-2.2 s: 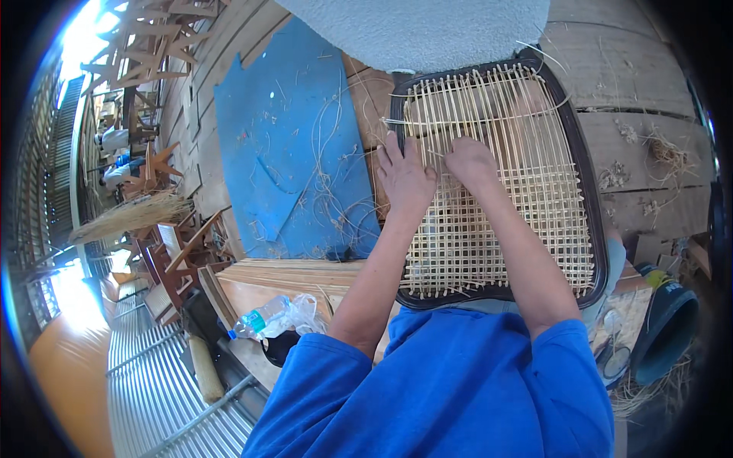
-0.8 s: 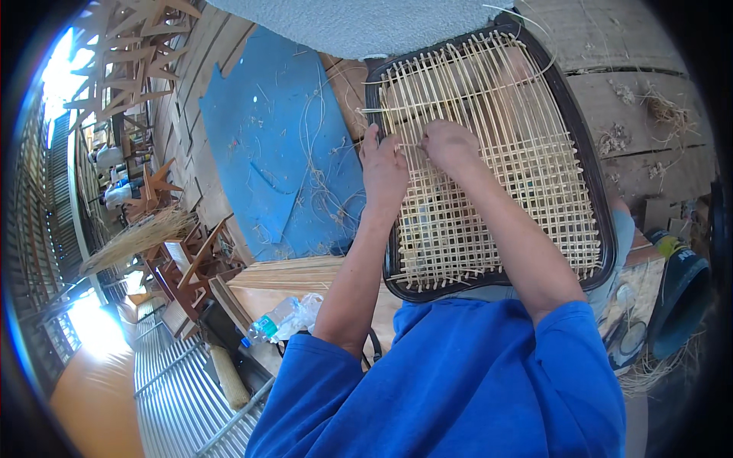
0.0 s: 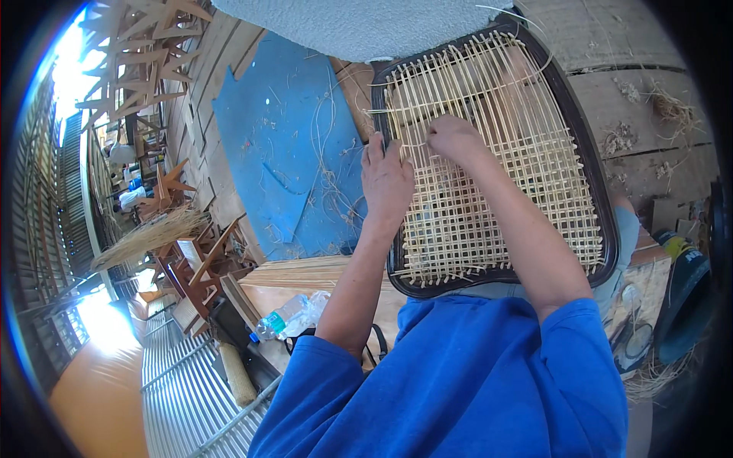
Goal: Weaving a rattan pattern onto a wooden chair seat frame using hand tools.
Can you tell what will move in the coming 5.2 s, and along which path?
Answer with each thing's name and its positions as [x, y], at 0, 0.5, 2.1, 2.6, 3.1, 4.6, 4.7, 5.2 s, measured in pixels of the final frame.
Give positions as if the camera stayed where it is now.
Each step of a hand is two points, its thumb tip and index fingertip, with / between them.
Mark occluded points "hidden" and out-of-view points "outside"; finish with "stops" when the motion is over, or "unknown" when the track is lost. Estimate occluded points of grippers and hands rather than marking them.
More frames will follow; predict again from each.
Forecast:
thin rattan strand: [419, 144] [415, 143] [419, 153] [420, 150] [415, 153] [406, 161] [406, 161] [402, 167]
left hand: [406, 163]/[397, 142] [398, 154]/[389, 136] [408, 156]/[383, 129] [405, 157]/[388, 130] [400, 158]/[383, 133] [397, 159]/[377, 143] [397, 160]/[380, 142] [385, 167]/[376, 150]
right hand: [428, 137]/[431, 137] [429, 146]/[429, 143] [420, 141]/[427, 142] [423, 142]/[432, 142] [414, 143]/[427, 142] [423, 162]/[418, 154] [424, 164]/[419, 157] [421, 158]/[418, 155]

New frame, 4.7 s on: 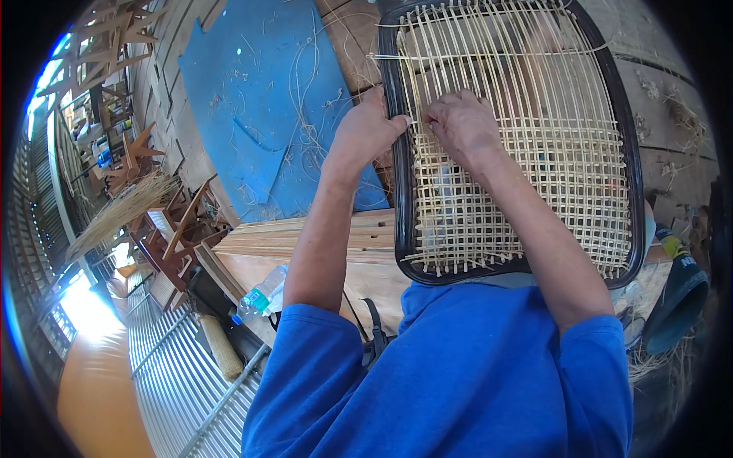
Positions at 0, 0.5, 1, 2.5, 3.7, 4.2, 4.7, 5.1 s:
wooden chair with woven rattan seat: [515, 137] [515, 138] [513, 134] [516, 134] [528, 154] [541, 152] [554, 168] [541, 166]
thin rattan strand: [415, 120] [410, 128] [396, 102] [436, 108] hidden hidden hidden hidden
black-handled knife: hidden hidden hidden hidden [617, 325] [616, 305] [639, 342] [481, 243]
left hand: [406, 119]/[382, 95] [390, 127]/[378, 105] [386, 102]/[377, 110] [406, 117]/[398, 107] [419, 160]/[445, 157] [436, 170]/[455, 166] [453, 222]/[442, 188] [478, 230]/[518, 227]
right hand: [438, 126]/[431, 116] [435, 119]/[430, 115] [400, 107]/[398, 111] [442, 109]/[446, 114] [625, 326]/[626, 320] [590, 316]/[604, 314] [631, 343]/[644, 339] [491, 266]/[501, 238]

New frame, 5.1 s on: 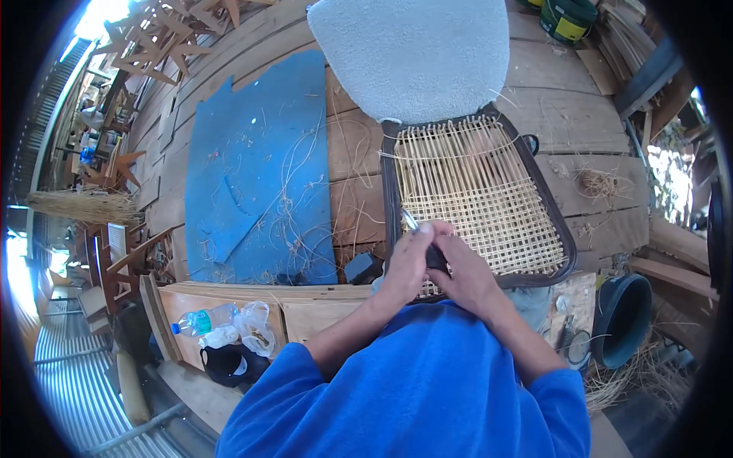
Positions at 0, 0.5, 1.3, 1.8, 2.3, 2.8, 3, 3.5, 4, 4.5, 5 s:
black-handled knife: [426, 243] [372, 201] [383, 198] [389, 197] [393, 198] [393, 199] [393, 198] [394, 198] [393, 198] [384, 184] [399, 187]
left hand: [424, 224]/[450, 231] [369, 201]/[361, 210] [386, 189]/[380, 191] [380, 197]/[369, 199] [384, 200]/[374, 202] [380, 200]/[372, 203] [380, 202]/[371, 204] [381, 201]/[373, 202] [379, 201]/[370, 204] [389, 192]/[381, 188] [390, 196]/[385, 193]
right hand: [435, 266]/[439, 239] [407, 191]/[403, 188] [406, 178]/[404, 182] [398, 184]/[401, 190] [406, 189]/[407, 194] [406, 189]/[409, 193] [403, 194]/[406, 194] [411, 191]/[412, 191] [405, 193]/[410, 195] [407, 194]/[407, 194] [412, 189]/[411, 190]

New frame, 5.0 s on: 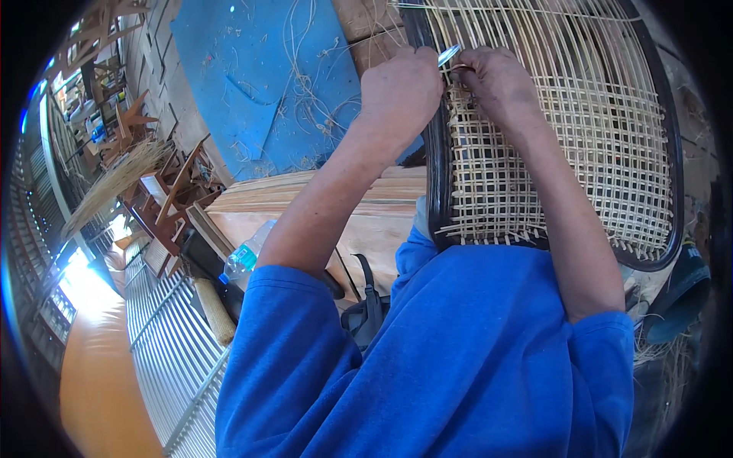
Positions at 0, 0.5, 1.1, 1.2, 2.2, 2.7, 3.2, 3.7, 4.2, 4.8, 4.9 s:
wooden chair with woven rattan seat: [552, 117] [552, 117] [552, 117] [552, 117] [549, 106] [546, 102] [549, 98] stops
thin rattan strand: [456, 70] [405, 76] [405, 83] [409, 82] [411, 71] [401, 79] [426, 89] [432, 102] stops
black-handled knife: [444, 57] [351, 68] [511, 115] [510, 115] [481, 125] [522, 93] [519, 30] [515, 50] [523, 55] [541, 90] [552, 68]
left hand: [432, 73]/[424, 68] [351, 81]/[342, 78] [412, 98]/[408, 96] [426, 92]/[414, 86] [450, 79]/[426, 47] [434, 77]/[413, 65] [440, 84]/[425, 85] [439, 89]/[429, 93] stops
right hand: [467, 60]/[466, 59] [462, 71]/[462, 65] [505, 136]/[510, 129] [508, 132]/[515, 114] [484, 147]/[490, 119] [523, 121]/[524, 101] [534, 41]/[527, 30] [534, 48]/[524, 46] [543, 50]/[532, 49] [561, 70]/[553, 69] [570, 70]/[558, 69]

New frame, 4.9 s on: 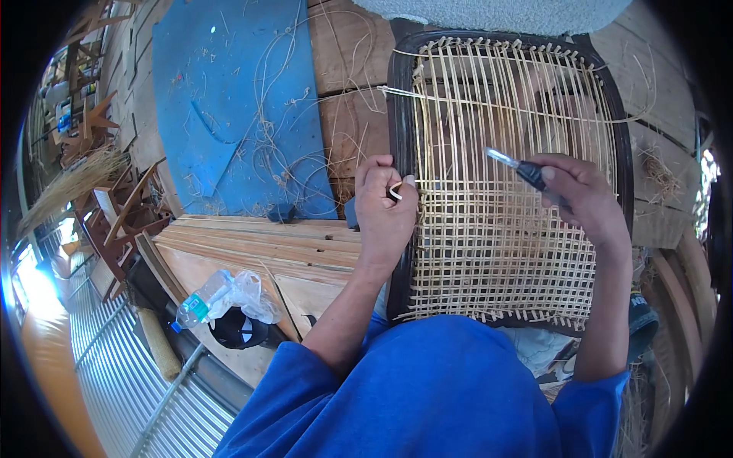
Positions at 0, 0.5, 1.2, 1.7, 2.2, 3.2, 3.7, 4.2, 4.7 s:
thin rattan strand: [396, 189] [403, 186] [390, 184] [382, 183] [378, 182] [376, 182] [375, 180] [379, 180] [363, 177]
black-handled knife: [522, 168] [477, 208] [488, 223] [480, 220] [476, 225] [469, 229] [458, 232] [484, 233] [476, 207]
right hand: [540, 175]/[528, 167] [494, 216]/[493, 201] [497, 241]/[501, 224] [489, 238]/[496, 216] [480, 241]/[487, 225] [474, 247]/[480, 225] [462, 252]/[473, 229] [489, 250]/[494, 231] [488, 220]/[499, 214]

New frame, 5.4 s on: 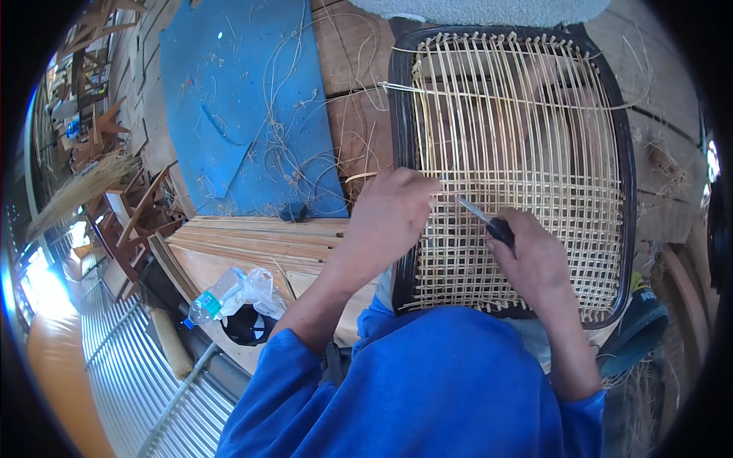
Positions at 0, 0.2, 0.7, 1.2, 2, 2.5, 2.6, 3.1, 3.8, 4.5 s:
wooden chair with woven rattan seat: [515, 177] [515, 177] [518, 176] [516, 175] [517, 175] [520, 177] [519, 176] [519, 174] [520, 206] [520, 206]
black-handled knife: [490, 222] [498, 225] [476, 220] [475, 207] [467, 218] [505, 217] [500, 219] [499, 208] [532, 324] [469, 248]
left hand: [426, 198]/[434, 187] [416, 153]/[416, 136] [440, 146]/[426, 105] [446, 153]/[422, 100] [443, 154]/[428, 104] [469, 142]/[441, 91] [473, 148]/[447, 94] [472, 153]/[445, 96] [518, 336]/[523, 313] [480, 261]/[482, 209]
right hand: [494, 244]/[503, 221] [496, 247]/[506, 221] [477, 238]/[489, 213] [478, 225]/[486, 202] [467, 236]/[473, 215] [503, 233]/[509, 210] [499, 233]/[505, 210] [498, 224]/[502, 204] [559, 327]/[564, 311] [550, 335]/[550, 331]

